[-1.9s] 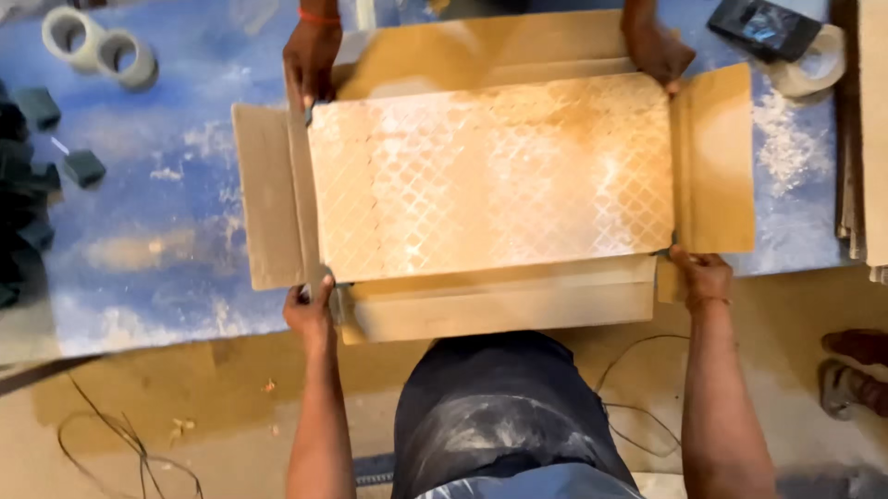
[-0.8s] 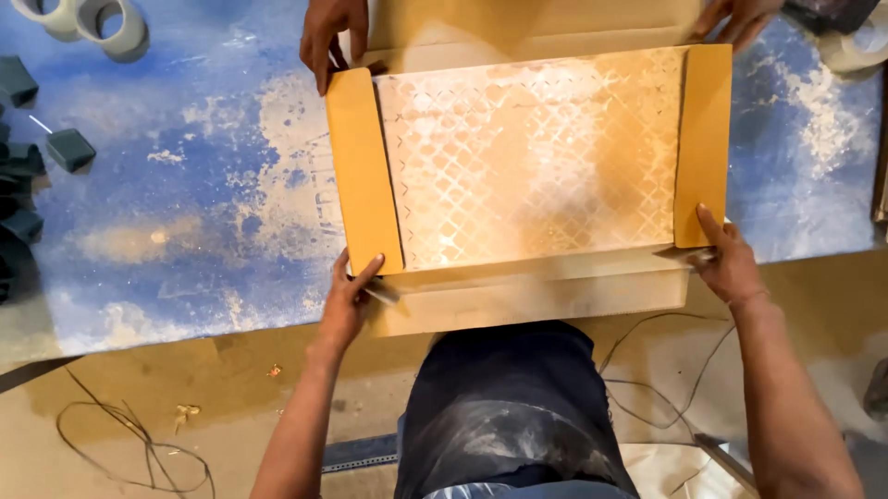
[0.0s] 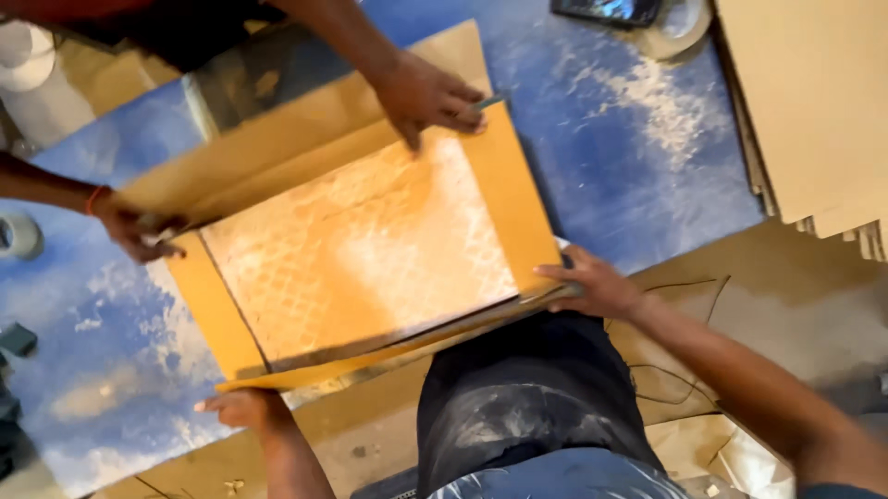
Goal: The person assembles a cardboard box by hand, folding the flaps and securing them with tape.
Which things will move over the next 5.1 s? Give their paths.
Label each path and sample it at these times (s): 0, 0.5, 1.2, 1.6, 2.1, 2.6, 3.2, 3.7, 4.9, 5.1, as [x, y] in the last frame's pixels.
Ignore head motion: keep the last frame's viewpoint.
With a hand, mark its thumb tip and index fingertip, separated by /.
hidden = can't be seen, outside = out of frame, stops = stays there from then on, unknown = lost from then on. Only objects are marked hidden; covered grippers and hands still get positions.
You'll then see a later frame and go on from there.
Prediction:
yellow-brown cardboard box blank: [358, 243] [371, 276] [364, 260] [257, 80] hidden hidden hidden hidden hidden hidden
stack of patterned tiles: [358, 252] [364, 283] [359, 257] [252, 76] hidden hidden hidden hidden hidden hidden
yellow-brown cardboard box blank: [816, 104] [816, 104] [863, 60] [817, 129] [359, 214] [360, 227] [372, 246] [364, 275] [353, 203] [353, 203]
left hand: [197, 408]/[236, 384] [344, 347]/[313, 390] [342, 333]/[304, 348] [475, 336]/[469, 309] [402, 318]/[401, 291] [364, 353]/[353, 294] [308, 213]/[281, 174] [280, 239]/[270, 214] [363, 428]/[364, 412] [309, 414]/[305, 402]
right hand: [553, 309]/[532, 267] [619, 153]/[631, 121] [777, 44]/[770, 37] [742, 187]/[733, 151] [452, 373]/[429, 363] [431, 376]/[432, 355] [414, 347]/[424, 360] [418, 345]/[428, 363] [475, 343]/[474, 363] [486, 411]/[486, 422]

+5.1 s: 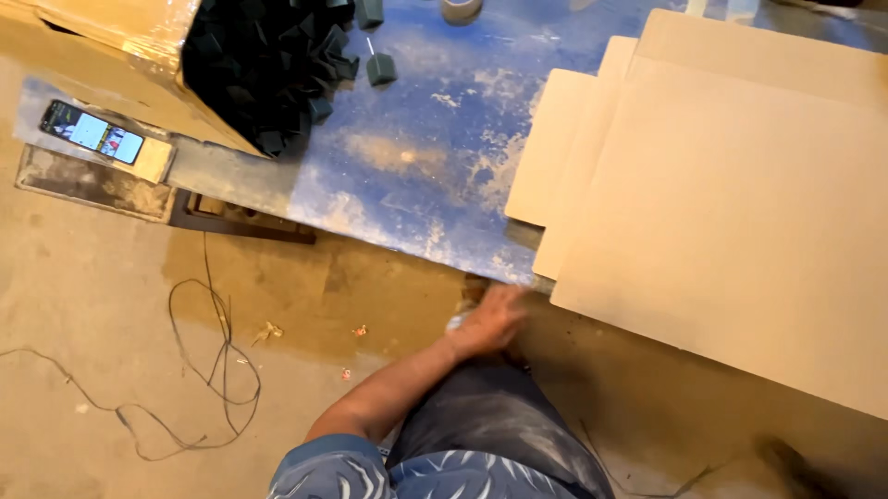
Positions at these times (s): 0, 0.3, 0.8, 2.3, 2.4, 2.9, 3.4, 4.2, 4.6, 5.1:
stack of patterned tiles: hidden hidden hidden [760, 206] [760, 206] [760, 206] [760, 206] [760, 206] [718, 221] [695, 212]
dark green corner protector: hidden hidden hidden [498, 303] [508, 314] [524, 400] [609, 410] [794, 380] [796, 386] [831, 370]
dark green corner protector: hidden hidden hidden [324, 102] [395, 165] [463, 336] [530, 235] [506, 251] [504, 241] [497, 230]
left hand: [520, 326]/[529, 315] [417, 214]/[419, 203] [346, 148]/[350, 132] [321, 108]/[329, 93] [392, 167]/[400, 169] [458, 337]/[463, 342] [526, 232]/[524, 216] [487, 235]/[486, 224] [489, 231]/[486, 219] [487, 224]/[481, 217]
right hand: [589, 453]/[570, 461] [571, 442]/[559, 443] [474, 300]/[485, 276] [502, 300]/[505, 295] [513, 312]/[517, 302] [534, 401]/[534, 394] [622, 412]/[626, 404] [841, 366]/[803, 371] [813, 377]/[818, 365] [846, 352]/[841, 368]

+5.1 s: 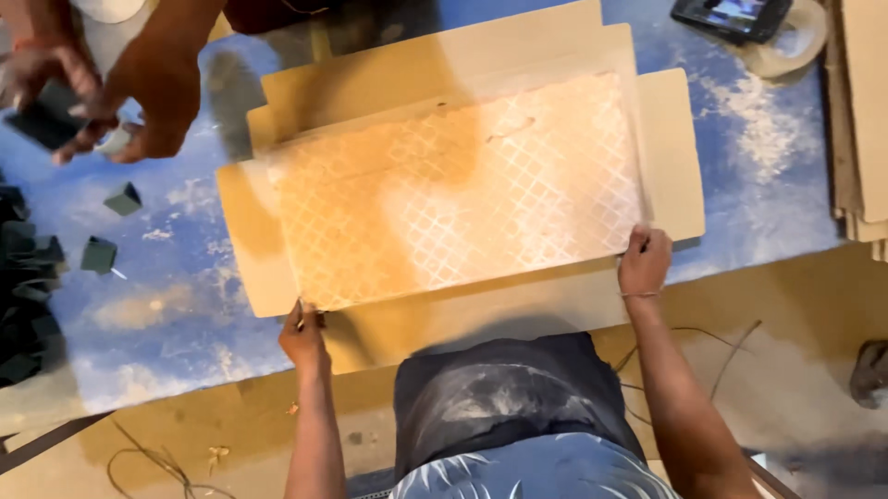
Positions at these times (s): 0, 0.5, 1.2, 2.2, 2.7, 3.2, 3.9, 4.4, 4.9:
yellow-brown cardboard box blank: [461, 191] [461, 191] [465, 183] [484, 175] [481, 178] [459, 178] [429, 229] [417, 238] [453, 83]
stack of patterned tiles: [455, 191] [458, 188] [477, 171] [498, 171] [481, 182] [437, 206] [414, 243] [407, 239] [451, 82]
yellow-brown cardboard box blank: [871, 104] [871, 104] [871, 104] [871, 104] [871, 104] [871, 104] [871, 104] outside outside
dark green corner protector: [638, 245] [642, 239] [647, 228] hidden hidden hidden hidden hidden hidden
dark green corner protector: [311, 315] [312, 304] [319, 299] hidden hidden hidden hidden hidden hidden
left hand: [307, 308]/[305, 301] [309, 307]/[299, 300] [312, 296]/[250, 312] [364, 324]/[332, 271] [344, 314]/[336, 279] [239, 340]/[272, 321] [340, 296]/[301, 315] [328, 307]/[287, 322] [396, 205]/[347, 196]
right hand: [636, 226]/[647, 236] [645, 237]/[649, 231] [649, 228]/[660, 221] [643, 250]/[655, 200] [649, 245]/[656, 201] [630, 262]/[615, 233] [752, 107]/[827, 84] [834, 95]/[831, 86] outside

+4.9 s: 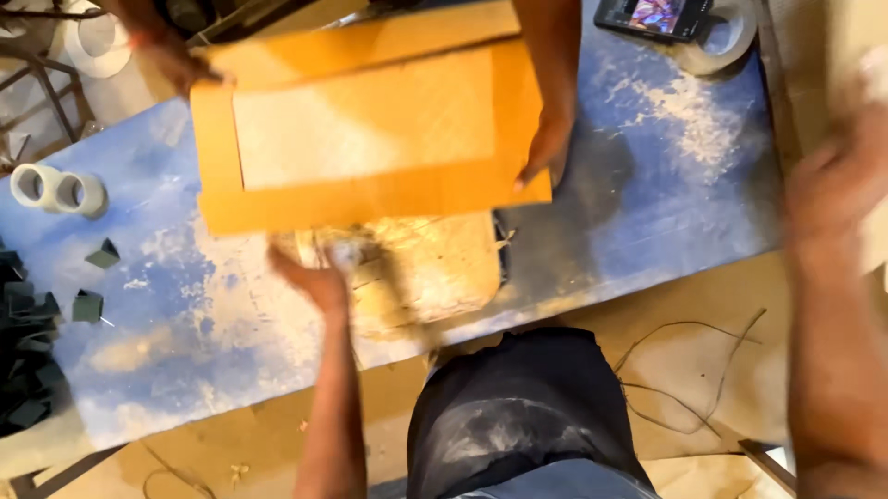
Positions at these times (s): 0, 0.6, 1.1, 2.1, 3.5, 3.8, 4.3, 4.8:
yellow-brown cardboard box blank: [860, 111] [455, 198] [455, 199] [464, 209] [449, 223] stops
dark green corner protector: hidden hidden hidden hidden [82, 316] [82, 316] [138, 316] [139, 294]
dark green corner protector: [87, 306] [87, 306] [87, 306] [87, 306] [87, 306] [87, 306] [87, 306] [99, 291]
left hand: [333, 252]/[283, 253] [455, 319]/[469, 292] [418, 316]/[409, 259] [380, 173]/[384, 157] [166, 318]/[109, 308] [168, 306]/[111, 298] [164, 309]/[115, 304] [167, 293]/[117, 285]
right hand: [809, 168]/[795, 140] [497, 353]/[476, 340] [478, 331]/[479, 316] [477, 288]/[473, 318] [288, 418]/[290, 391] [297, 440]/[301, 410] [342, 484]/[350, 458] [426, 475]/[438, 458]

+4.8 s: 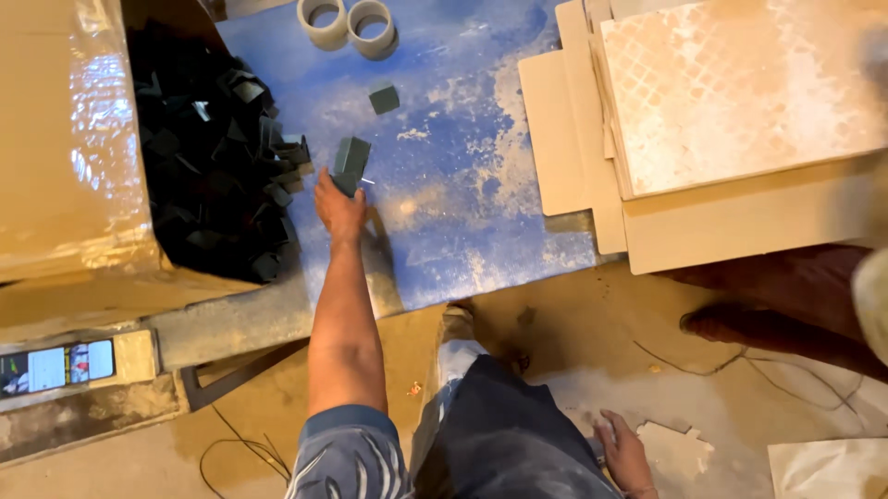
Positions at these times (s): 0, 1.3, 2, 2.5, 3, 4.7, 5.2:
yellow-brown cardboard box blank: [742, 125] [742, 125] [742, 125] [742, 125] [742, 125] [742, 125] [785, 175]
dark green corner protector: [343, 182] [612, 362] [744, 341] [765, 312] [879, 237] [863, 236] hidden
dark green corner protector: [352, 155] hidden hidden [585, 294] [578, 288] [575, 276] hidden
left hand: [362, 191]/[322, 166] [624, 347]/[628, 349] [668, 324]/[652, 339] [535, 289]/[532, 293] [531, 283]/[516, 278] [544, 271]/[534, 264] [588, 264]/[518, 276]
right hand: [600, 423]/[603, 412] [621, 335]/[621, 321] [723, 342]/[726, 325] [759, 319]/[755, 307] [862, 228]/[847, 234] [850, 234]/[843, 236] unknown

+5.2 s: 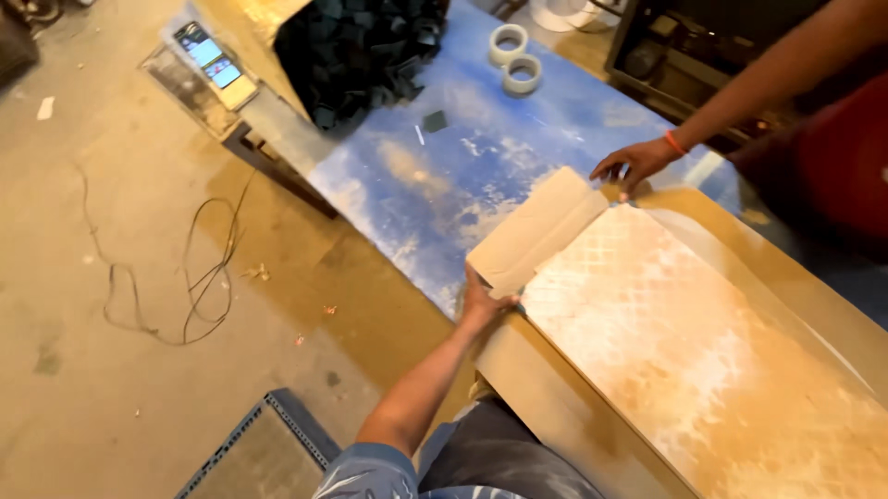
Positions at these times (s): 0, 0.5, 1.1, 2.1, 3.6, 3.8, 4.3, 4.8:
yellow-brown cardboard box blank: [708, 367] [731, 358] [686, 347] [661, 313] [713, 291] [713, 291] hidden hidden
stack of patterned tiles: [715, 367] [727, 353] [698, 338] [663, 315] [712, 279] [712, 279] hidden hidden
yellow-brown cardboard box blank: outside outside outside outside outside outside [679, 314] [713, 316]
left hand: [521, 294]/[476, 257] [534, 316]/[541, 284] [499, 291]/[523, 262] [530, 303]/[486, 287] [540, 279]/[538, 251] [567, 400]/[600, 371] [551, 357]/[610, 328] [565, 350]/[608, 327]

